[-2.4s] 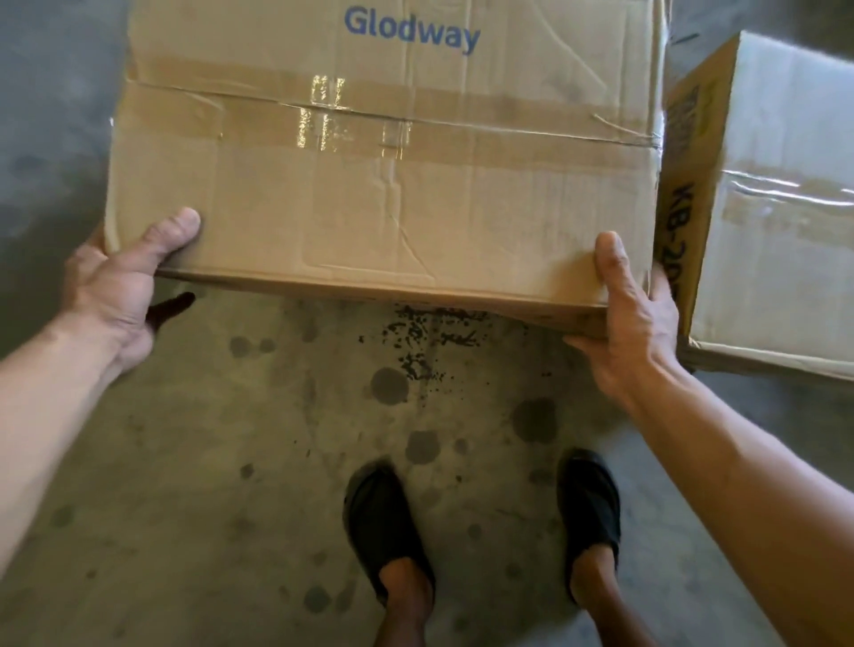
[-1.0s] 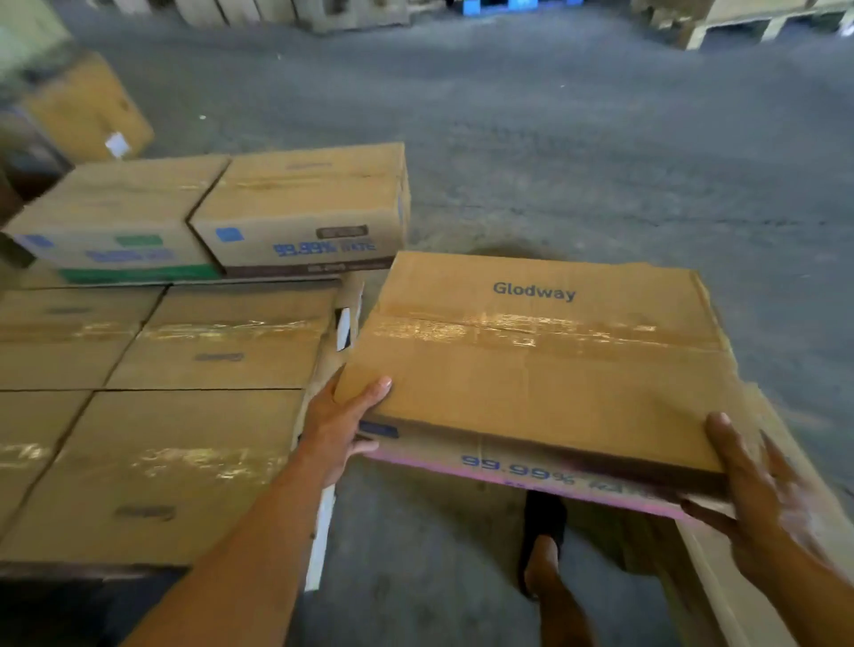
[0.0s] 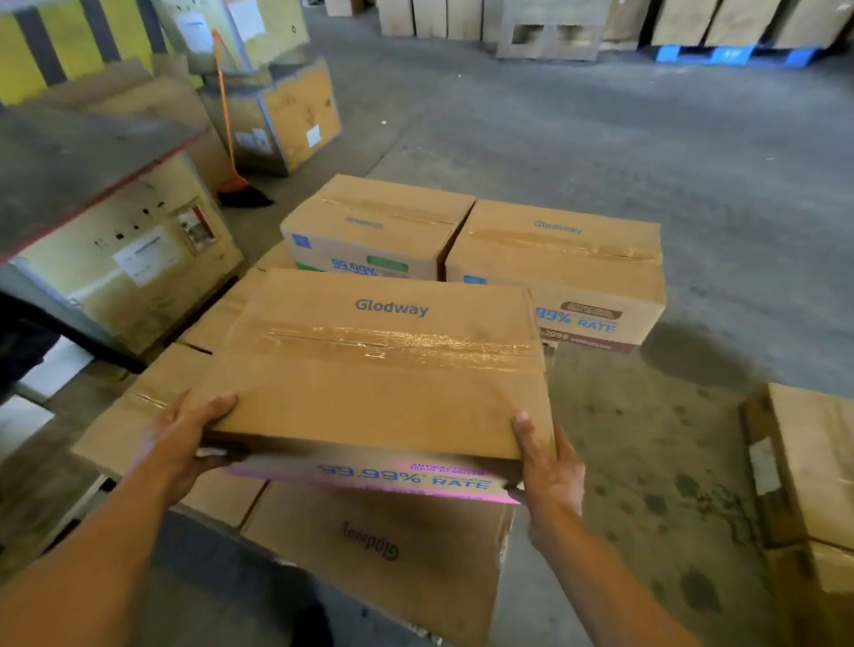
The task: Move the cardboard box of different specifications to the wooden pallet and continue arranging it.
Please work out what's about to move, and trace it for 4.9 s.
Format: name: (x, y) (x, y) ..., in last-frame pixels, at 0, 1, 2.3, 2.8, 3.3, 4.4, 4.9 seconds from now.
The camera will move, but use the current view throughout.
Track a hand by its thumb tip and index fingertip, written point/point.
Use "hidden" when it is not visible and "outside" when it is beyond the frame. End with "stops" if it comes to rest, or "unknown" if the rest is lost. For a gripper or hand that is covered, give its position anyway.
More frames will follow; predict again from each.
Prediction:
Glodway cardboard box with pink stripe: (380, 374) (337, 313) hidden hidden hidden (307, 305) (307, 305)
Glodway cardboard box with yellow stripe: (814, 594) (814, 594) (814, 594) (814, 594) outside (838, 543) (573, 415)
left hand: (237, 401)/(203, 391) (226, 301)/(219, 292) (834, 462)/(814, 419) outside outside (692, 522)/(640, 456) (463, 426)/(438, 398)
right hand: (520, 409)/(533, 410) (369, 331)/(401, 346) outside outside outside outside (734, 513)/(769, 511)

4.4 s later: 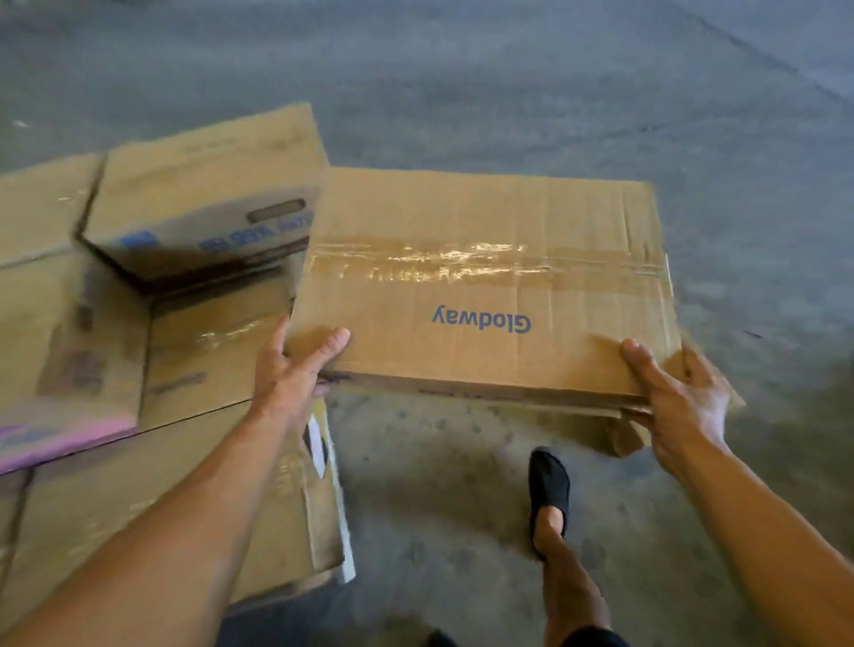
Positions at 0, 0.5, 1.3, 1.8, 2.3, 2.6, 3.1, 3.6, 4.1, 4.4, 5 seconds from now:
Glodway cardboard box with yellow stripe: (480, 284) (286, 314) (228, 290) (211, 288) (192, 306) stops
Glodway cardboard box with yellow stripe and taped edges: (632, 356) (632, 356) (632, 356) (632, 356) (632, 356) (632, 356) (632, 356) (636, 349) (633, 359) (653, 342) (774, 221)
left hand: (350, 335)/(315, 310) (118, 393)/(84, 382) (95, 338)/(50, 410) (97, 342)/(33, 369) (341, 140)/(316, 112) (562, 174)/(551, 157) (594, 295)/(586, 287) (585, 321)/(565, 302) (584, 323)/(569, 318) (599, 310)/(586, 303) (678, 193)/(625, 191)
right hand: (626, 338)/(671, 335) (388, 308)/(433, 291) (316, 278)/(348, 263) (336, 265)/(373, 250) (590, 185)/(629, 181) (725, 255)/(764, 269) (680, 366)/(702, 386) (650, 405)/(675, 438) (667, 410)/(669, 424) (714, 399)/(729, 414) outside

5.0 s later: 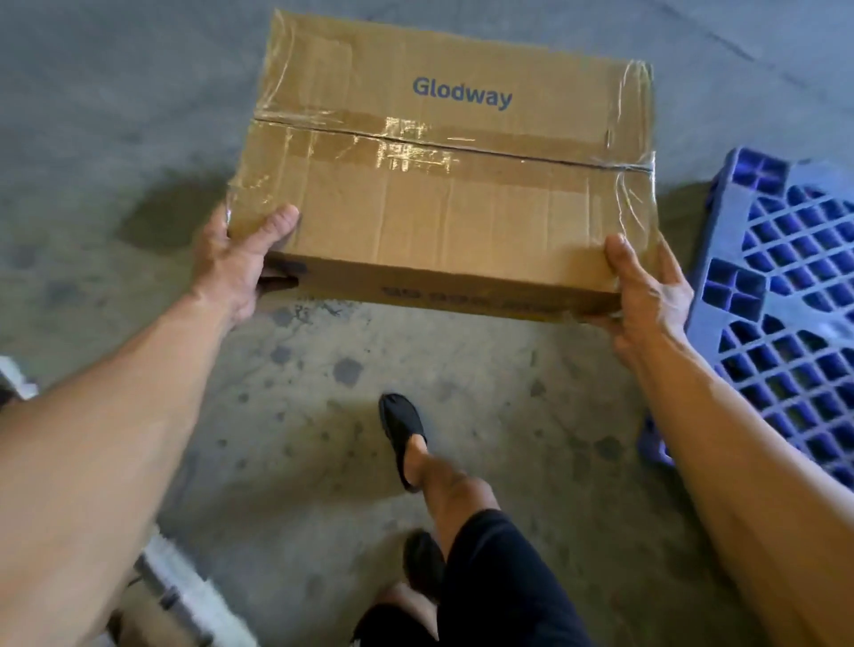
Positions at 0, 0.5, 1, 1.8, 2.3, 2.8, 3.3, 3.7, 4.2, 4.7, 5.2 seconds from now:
Glodway cardboard box with yellow stripe and taped edges: (447, 167) (157, 222) hidden hidden outside outside outside stops
left hand: (297, 203)/(265, 195) outside unknown
right hand: (611, 233)/(645, 228) (605, 210)/(610, 147) unknown

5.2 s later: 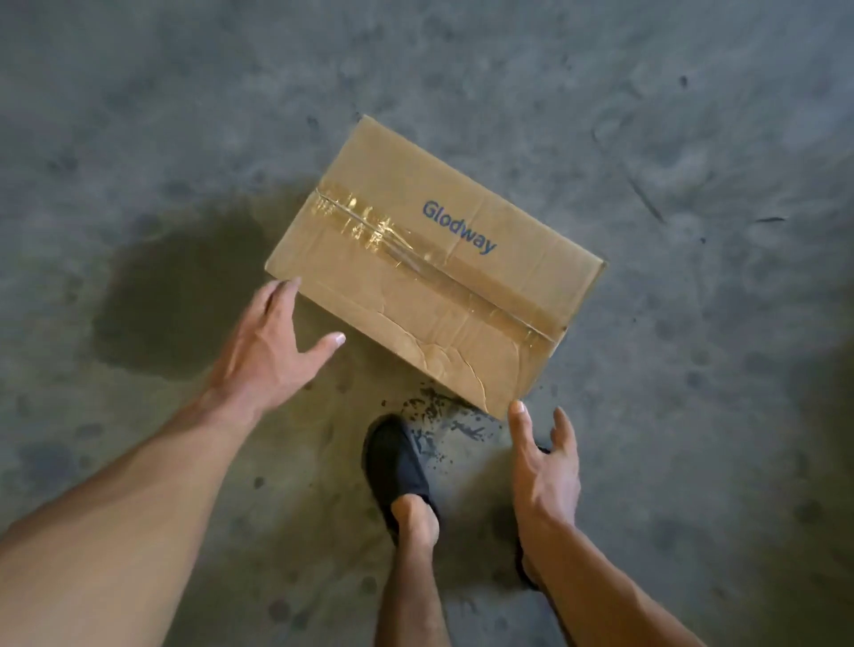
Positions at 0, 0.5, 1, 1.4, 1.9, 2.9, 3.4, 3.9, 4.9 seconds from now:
Glodway KB-2041 cardboard box with white label: (434, 264) (440, 265) (440, 256) (397, 174) hidden hidden hidden hidden hidden
left hand: (342, 333)/(290, 274) (334, 281)/(274, 229) (327, 264)/(305, 250) (254, 271)/(222, 269) unknown
right hand: (520, 397)/(559, 404) (493, 371)/(536, 397) (517, 337)/(561, 361) (575, 215)/(628, 209) unknown

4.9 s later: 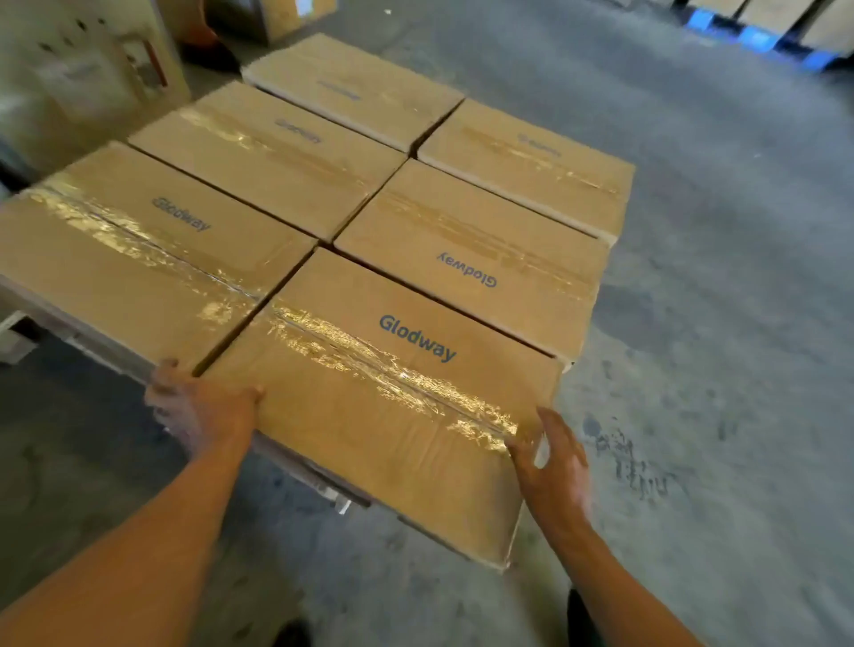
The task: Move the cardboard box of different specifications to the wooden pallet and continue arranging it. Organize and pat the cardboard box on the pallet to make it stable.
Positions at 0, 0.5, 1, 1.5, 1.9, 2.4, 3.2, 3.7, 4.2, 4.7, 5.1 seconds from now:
Glodway KB-2041 cardboard box with white label: (387, 400) (432, 396) (462, 429) (477, 430) (461, 425) (392, 392) (343, 373) (339, 376) (341, 389) stops
KB-2056 cardboard box with diamond label: (296, 371) (296, 371) (296, 371) (296, 371) (302, 375) (303, 366) (309, 378) (328, 393) (348, 418) stops
left hand: (259, 385)/(175, 363) (576, 557)/(559, 541) (496, 478)/(472, 468) (431, 444)/(416, 446) (423, 440)/(407, 440) (403, 431)/(382, 429) (388, 425)/(356, 418) (384, 421)/(354, 417) (431, 423)/(410, 407) (531, 382)/(518, 364) (503, 352)/(488, 344)
right hand: (508, 440)/(536, 410) (543, 439)/(529, 408) (512, 462)/(493, 436) (511, 466)/(525, 459) (489, 464)/(497, 449) (411, 428)/(407, 409) (355, 404)/(341, 379) (348, 401)/(335, 377) (409, 420)/(399, 392) (566, 411)/(590, 382) (590, 358)/(603, 323)

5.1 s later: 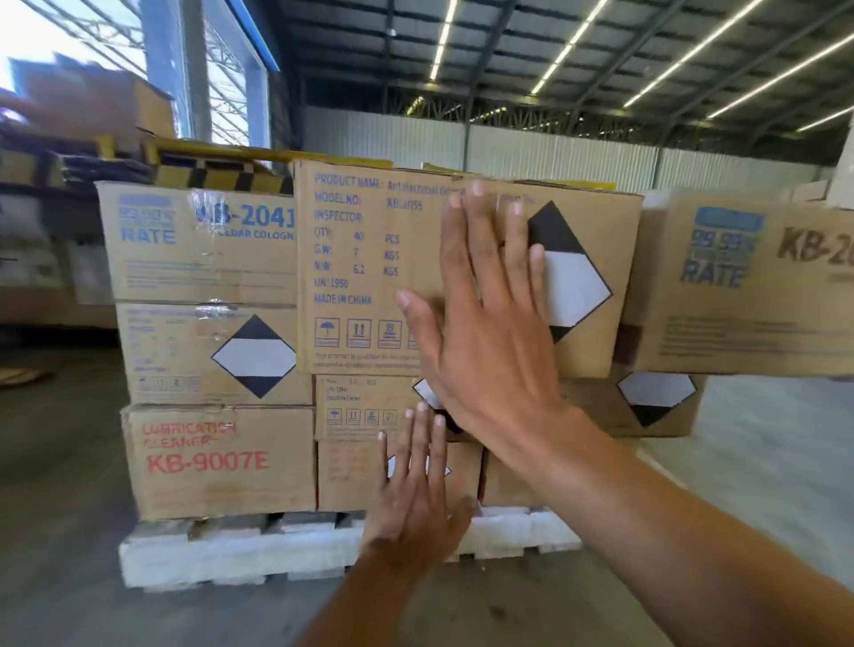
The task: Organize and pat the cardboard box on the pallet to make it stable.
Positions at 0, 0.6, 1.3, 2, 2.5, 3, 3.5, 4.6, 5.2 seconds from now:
Glodway cardboard box with yellow stripe: (464, 273) (441, 264) (439, 237) (428, 248) (428, 245) (408, 251) (401, 254) stops
KB-2099 cardboard box with brown stripe: (747, 283) (747, 283) (747, 283) (747, 283) (747, 283) (747, 283) (747, 283) (715, 277) (621, 265)
KB-2055 cardboard box with diamond label: (400, 407) (410, 407) (422, 373) (417, 368) (418, 362) (401, 352) stops
KB-2041 cardboard box with diamond label: (634, 404) (634, 404) (634, 404) (634, 404) (634, 404) (634, 404) (634, 404) (552, 399) (540, 373)
left hand: (464, 495)/(429, 425) (455, 455)/(419, 391) (455, 431)/(422, 372) (445, 422)/(414, 371) (442, 417)/(413, 367) (443, 433)/(417, 378) (625, 492)/(587, 407) (631, 428)/(597, 369) (596, 401)/(571, 350)
right hand: (409, 283)/(460, 196) (424, 269)/(468, 209) (413, 253)/(448, 202) (408, 264)/(435, 222) (406, 265)/(431, 225) (420, 275)/(441, 227) (575, 185)/(637, 93) (668, 281)/(710, 227) (587, 268)/(618, 228)

